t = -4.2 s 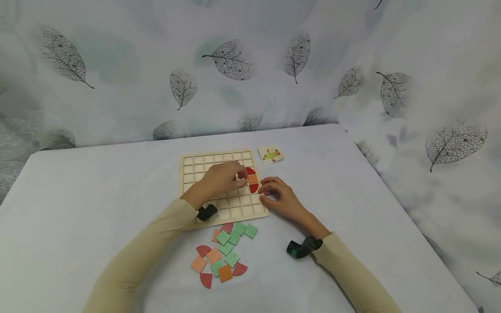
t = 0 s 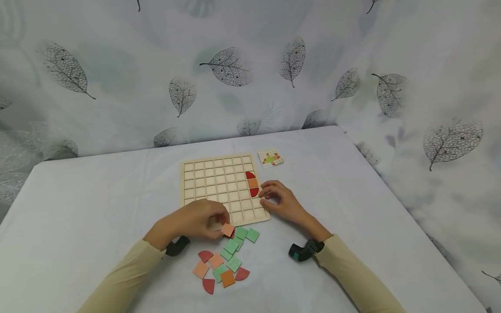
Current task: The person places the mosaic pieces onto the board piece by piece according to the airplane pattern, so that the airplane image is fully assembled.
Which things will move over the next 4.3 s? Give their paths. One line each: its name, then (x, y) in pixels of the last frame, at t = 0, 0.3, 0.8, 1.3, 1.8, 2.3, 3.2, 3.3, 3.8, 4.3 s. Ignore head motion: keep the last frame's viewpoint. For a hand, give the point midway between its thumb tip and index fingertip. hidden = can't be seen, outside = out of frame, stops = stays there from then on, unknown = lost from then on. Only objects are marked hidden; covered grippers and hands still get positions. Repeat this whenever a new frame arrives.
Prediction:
orange square tile: (228, 230) (233, 223) (237, 212) (237, 205) (238, 199) (242, 195) stops
left hand: (226, 229) (232, 223) (236, 211) (237, 205) (239, 200) (242, 197) (243, 195) (243, 195) (241, 196) (236, 203)

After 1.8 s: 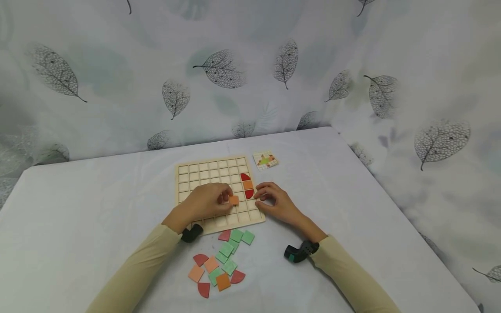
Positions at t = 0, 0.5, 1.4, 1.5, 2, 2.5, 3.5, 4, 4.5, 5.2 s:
left hand: (234, 202) (237, 199) (238, 197) (238, 197) (236, 198) (231, 205) (224, 232) (218, 251) (211, 268) (207, 271)

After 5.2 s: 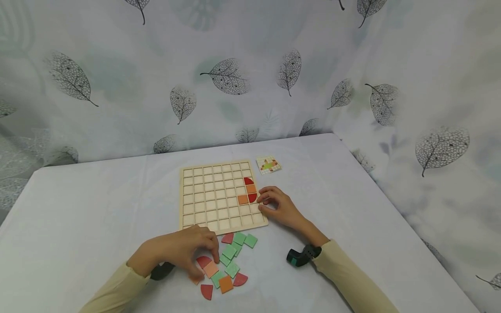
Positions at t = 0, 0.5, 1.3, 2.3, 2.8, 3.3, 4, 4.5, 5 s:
orange square tile: (211, 270) (211, 269) (216, 259) (229, 235) (237, 221) (239, 210) (238, 200) (238, 193) (239, 191)
left hand: (211, 272) (213, 271) (217, 261) (232, 235) (240, 223) (241, 212) (240, 202) (241, 193) (241, 193)

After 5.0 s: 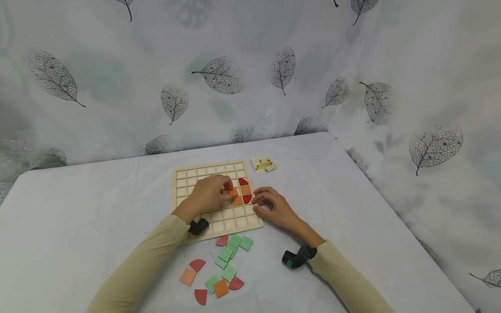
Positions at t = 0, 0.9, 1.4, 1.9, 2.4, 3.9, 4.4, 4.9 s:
left hand: (235, 194) (235, 194) (237, 194) (235, 195) (232, 200) (248, 237) (250, 247) (251, 244)

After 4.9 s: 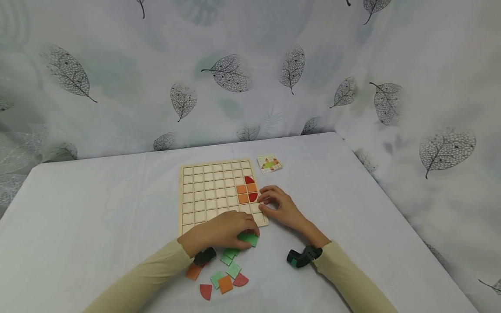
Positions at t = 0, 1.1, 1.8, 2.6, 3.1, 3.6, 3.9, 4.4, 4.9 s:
green square tile: (252, 240) (245, 230) (239, 220) (232, 208) (230, 201) (230, 200) (231, 200) stops
left hand: (256, 242) (249, 231) (244, 221) (237, 210) (234, 202) (233, 203) (235, 202) (235, 202) (234, 208)

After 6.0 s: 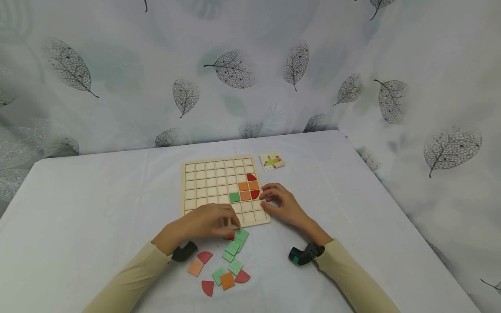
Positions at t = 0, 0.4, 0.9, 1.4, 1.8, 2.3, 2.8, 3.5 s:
green square tile: (233, 248) (233, 248) (232, 248) (232, 246) (233, 242) (235, 230) (234, 217) (233, 201)
left hand: (238, 232) (236, 250) (235, 250) (235, 248) (235, 244) (238, 233) (238, 219) (237, 204)

